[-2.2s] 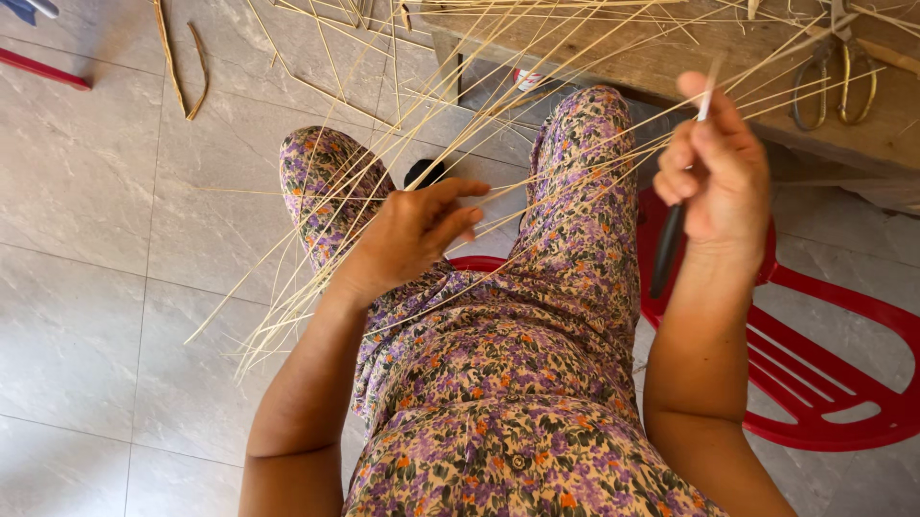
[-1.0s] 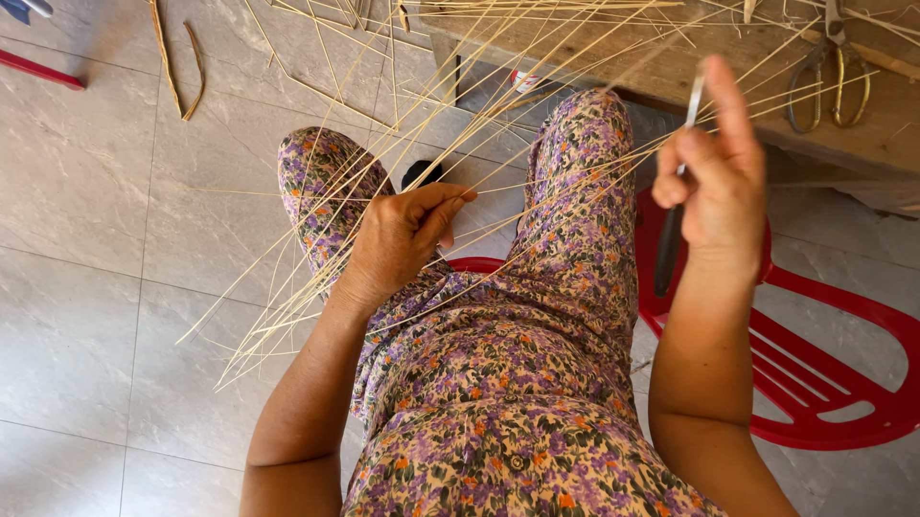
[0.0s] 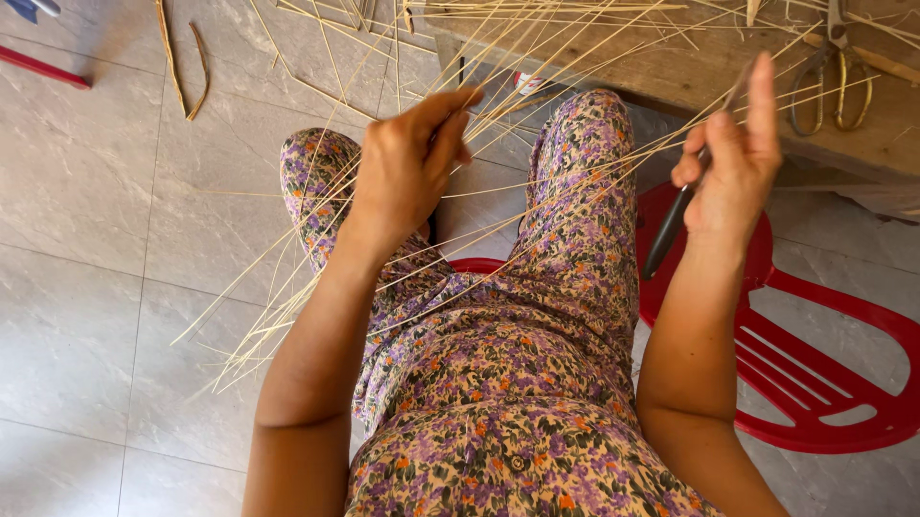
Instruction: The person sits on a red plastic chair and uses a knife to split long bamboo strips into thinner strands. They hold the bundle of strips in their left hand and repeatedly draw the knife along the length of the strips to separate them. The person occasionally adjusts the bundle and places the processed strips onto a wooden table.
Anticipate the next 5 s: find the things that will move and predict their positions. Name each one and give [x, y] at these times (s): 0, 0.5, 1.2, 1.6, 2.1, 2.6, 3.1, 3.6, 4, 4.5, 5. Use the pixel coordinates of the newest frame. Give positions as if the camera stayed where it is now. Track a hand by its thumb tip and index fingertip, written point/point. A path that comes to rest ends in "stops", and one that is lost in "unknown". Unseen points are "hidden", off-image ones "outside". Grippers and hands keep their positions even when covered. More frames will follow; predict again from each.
black-handled knife: [697, 169] [684, 221] [626, 226] [691, 195] [839, 172] [779, 199] [880, 242] [682, 241] [542, 241] [590, 206] [612, 201]
thin bamboo strip: hidden hidden [582, 174] [573, 192] [574, 201] [568, 184] [579, 202] [553, 227] [483, 193] [475, 195] [487, 177]
left hand: [458, 119]/[470, 95] [536, 187]/[533, 165] [548, 197]/[554, 187] [528, 221]/[537, 211] [527, 226]/[539, 219] [545, 209]/[556, 203] [549, 214]/[557, 200] [502, 250]/[507, 235] [405, 243]/[407, 234] [359, 272]/[361, 253] [395, 239]/[400, 225]
right hand: [718, 114]/[764, 71] [703, 168]/[724, 130] [620, 184]/[607, 144] [692, 143]/[682, 111] [905, 87]/[896, 69] [788, 141]/[783, 102] [913, 142]/[909, 94] unknown

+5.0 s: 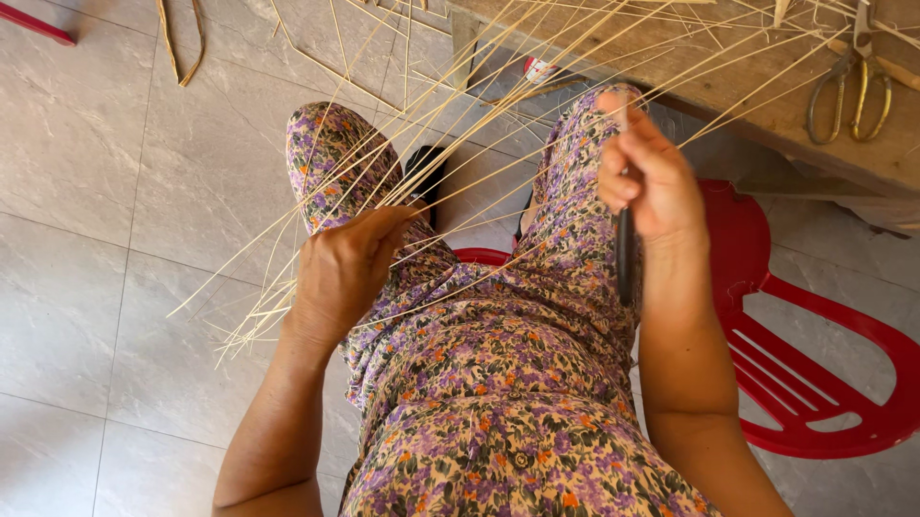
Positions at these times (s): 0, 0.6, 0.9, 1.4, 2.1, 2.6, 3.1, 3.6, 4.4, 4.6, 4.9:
black-handled knife: [625, 201] [573, 218] [642, 184] [683, 156] [623, 227] [629, 218] [762, 165] [824, 169] [556, 230] [604, 207] [607, 206]
thin bamboo strip: [503, 168] [491, 205] [488, 159] [478, 154] hidden hidden hidden hidden hidden hidden hidden
thin bamboo strip: hidden hidden hidden hidden [547, 160] [548, 187] [538, 194] [521, 178] [532, 170] [530, 166] [529, 175]
left hand: [406, 225]/[411, 211] [394, 240]/[410, 240] [333, 244]/[354, 242] [369, 203]/[371, 188] [512, 180]/[508, 183] [512, 214]/[521, 215] [472, 232]/[485, 237] [464, 222]/[477, 228] [493, 193]/[498, 188] [485, 193]/[489, 190] [490, 197]/[492, 195]
right hand: [627, 136]/[607, 101] [559, 170]/[530, 139] [647, 126]/[627, 90] [707, 82]/[694, 45] [618, 179]/[596, 149] [623, 175]/[598, 142] [781, 108]/[767, 76] [904, 86]/[900, 62] [546, 193]/[522, 163] [593, 159]/[570, 130] [600, 159]/[578, 124]

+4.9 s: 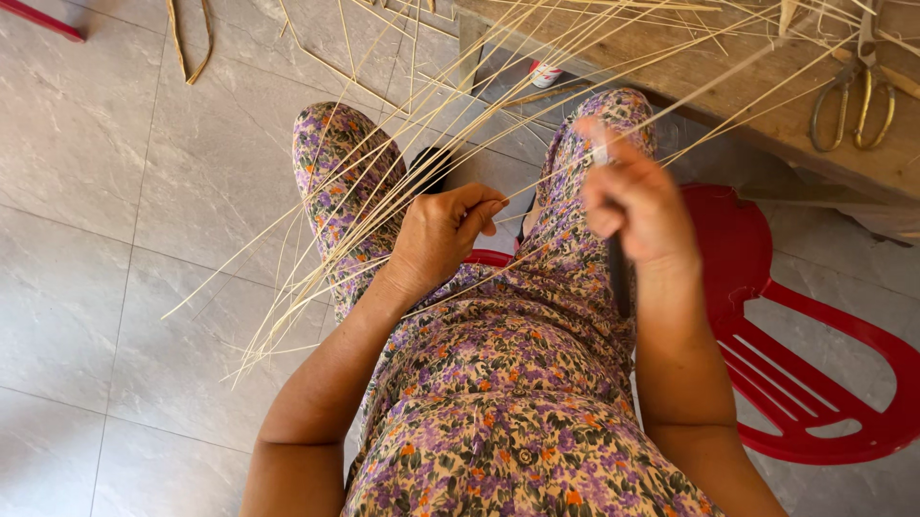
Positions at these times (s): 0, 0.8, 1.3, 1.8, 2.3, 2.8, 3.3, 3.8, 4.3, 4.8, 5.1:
black-handled knife: [611, 215] [592, 229] [565, 233] [573, 229] [543, 241] [551, 239] [566, 233] [612, 205] [547, 240] [588, 219] [605, 201]
thin bamboo strip: [535, 184] [531, 186] [519, 184] [515, 183] [512, 182] [511, 191] [513, 191] [510, 184] [506, 190] [505, 182] [504, 182]
left hand: [496, 205]/[498, 203] [498, 212]/[503, 203] [489, 211]/[491, 207] [488, 211]/[489, 194] [487, 208]/[491, 201] [491, 215]/[501, 220] [484, 216]/[498, 229] [482, 217]/[492, 219] [483, 215]/[490, 214] [469, 220]/[474, 215] [459, 220]/[468, 216]
right hand: [605, 169]/[583, 134] [576, 189]/[552, 157] [550, 194]/[525, 165] [559, 192]/[534, 160] [527, 210]/[503, 179] [539, 204]/[514, 175] [556, 191]/[534, 160] [609, 155]/[590, 117] [533, 207]/[507, 179] [579, 167]/[560, 133] [593, 150]/[573, 117]

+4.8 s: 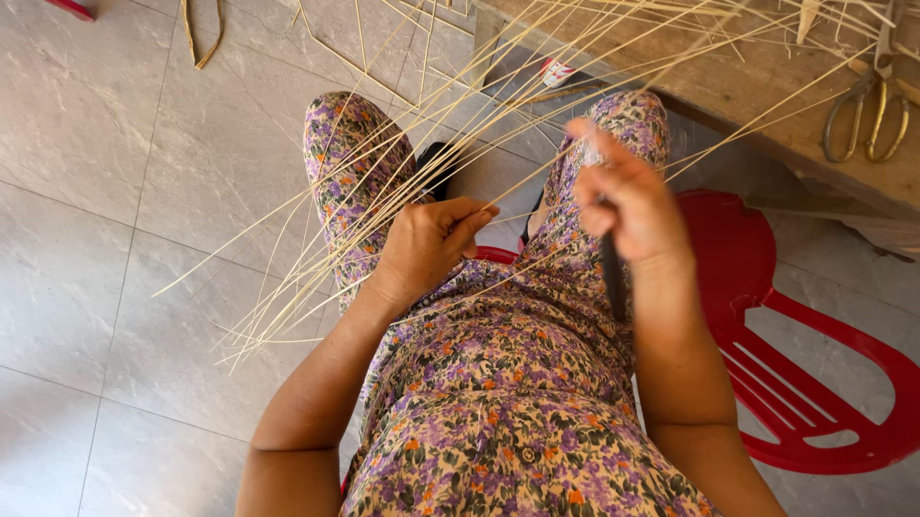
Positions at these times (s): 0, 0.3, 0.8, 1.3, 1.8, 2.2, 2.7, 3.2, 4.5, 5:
black-handled knife: [604, 223] [623, 205] [583, 220] [619, 214] [652, 238] [644, 255] [635, 230] [655, 215] [665, 189] [590, 211]
thin bamboo strip: [523, 181] [522, 180] [517, 174] [509, 137] hidden hidden hidden hidden hidden hidden
thin bamboo strip: [525, 269] [525, 269] [525, 269] [525, 269] [552, 256] [528, 202] [513, 206] [523, 191] [505, 156] [504, 167]
left hand: [485, 218]/[489, 213] [475, 217]/[483, 214] [465, 214]/[472, 211] [393, 205]/[391, 192] [547, 278]/[537, 247] [479, 235]/[486, 231] [425, 249]/[436, 247] [439, 237]/[449, 228] [430, 204]/[443, 197] [438, 208]/[444, 196]
right hand: [598, 170]/[581, 134] [615, 153]/[596, 119] [571, 172]/[547, 144] [614, 165]/[595, 132] [665, 185]/[646, 155] [640, 219]/[615, 186] [628, 188]/[607, 152] [654, 164]/[634, 130] [668, 134]/[658, 86] [580, 169]/[551, 137]

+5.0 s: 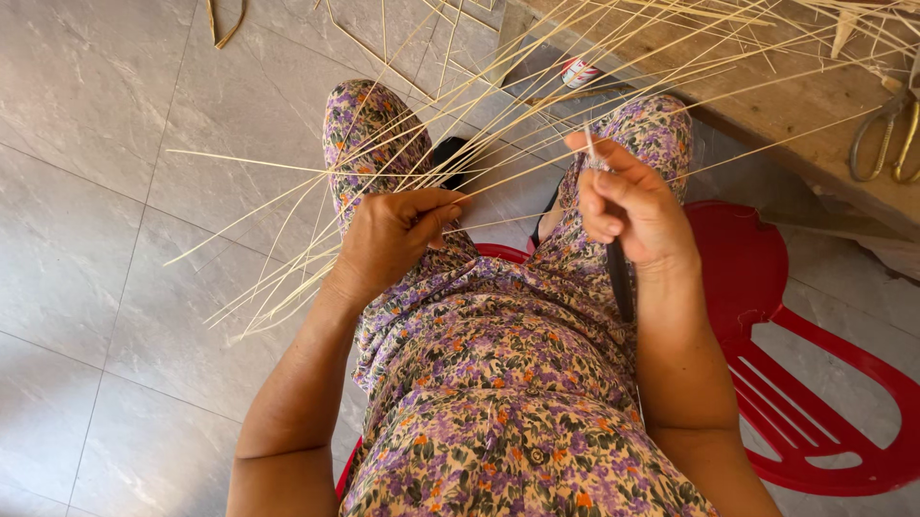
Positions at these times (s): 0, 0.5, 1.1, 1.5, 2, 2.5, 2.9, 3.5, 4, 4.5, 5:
black-handled knife: [607, 220] [666, 195] [645, 204] [659, 200] [693, 180] [654, 220] [658, 240] [652, 277] [732, 235] [676, 240] [626, 251]
thin bamboo strip: [525, 171] [508, 166] [514, 176] [517, 167] [512, 139] hidden hidden hidden hidden hidden hidden
thin bamboo strip: [555, 211] [555, 211] [555, 211] [555, 211] [555, 211] [555, 211] [555, 211] [577, 212] [557, 219] [576, 222] [579, 202]
left hand: [456, 208]/[462, 196] [410, 224]/[421, 221] [406, 229]/[418, 235] [400, 218]/[412, 225] [385, 183]/[398, 177] [518, 211]/[530, 182] [536, 217]/[558, 192] [532, 242]/[539, 245] [475, 260]/[486, 265] [547, 258]/[552, 221] [578, 214]/[588, 211]
right hand: [600, 177]/[572, 143] [676, 139]/[656, 105] [651, 149]/[629, 120] [675, 140]/[659, 107] [722, 115]/[715, 81] [670, 166]/[656, 138] [677, 182]/[662, 156] [654, 238]/[645, 192] [744, 185]/[730, 151] [679, 195]/[662, 159] [606, 224]/[599, 172]

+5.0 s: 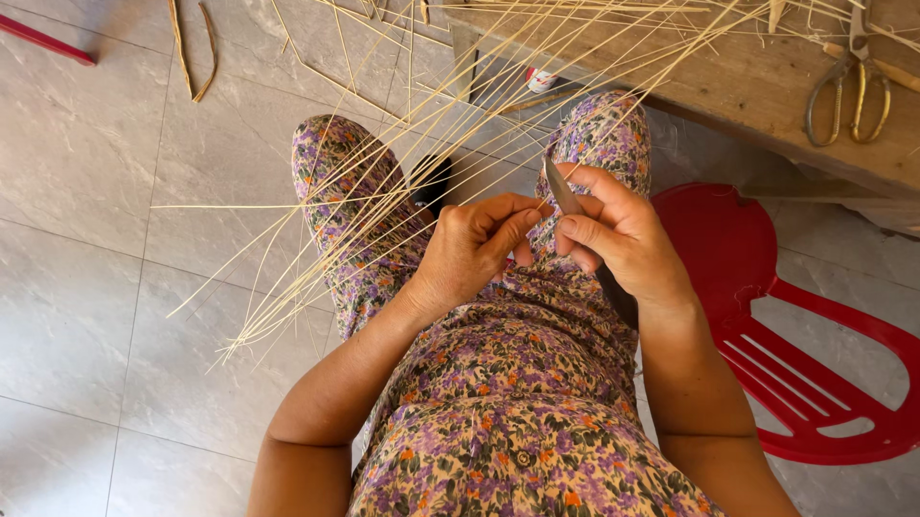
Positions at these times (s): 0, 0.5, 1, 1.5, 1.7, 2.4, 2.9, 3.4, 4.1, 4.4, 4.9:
black-handled knife: [589, 244] [583, 235] [601, 217] [591, 228] [609, 211] [577, 221] [752, 171] [583, 236] [537, 252] [627, 194] [693, 181]
thin bamboo strip: [546, 203] [544, 205] [543, 212] [535, 204] [537, 207] [525, 191] [518, 194] [550, 189] [501, 189] [491, 183] [433, 176]
left hand: [536, 214]/[548, 211] [533, 224]/[541, 212] [526, 229]/[535, 220] [518, 227]/[524, 214] [517, 228]/[524, 213] [512, 212]/[514, 194] [495, 217]/[500, 209] [532, 207]/[540, 193] [462, 211]/[465, 205] [434, 220]/[439, 219] [369, 196]/[374, 194]
right hand: [566, 220]/[553, 172] [558, 207]/[554, 171] [580, 189]/[577, 157] [570, 198]/[567, 157] [588, 178]/[584, 153] [566, 187]/[587, 117] [807, 113]/[859, 72] [576, 203]/[555, 159] [526, 215]/[496, 181] [625, 135]/[599, 101] [712, 113]/[701, 80]

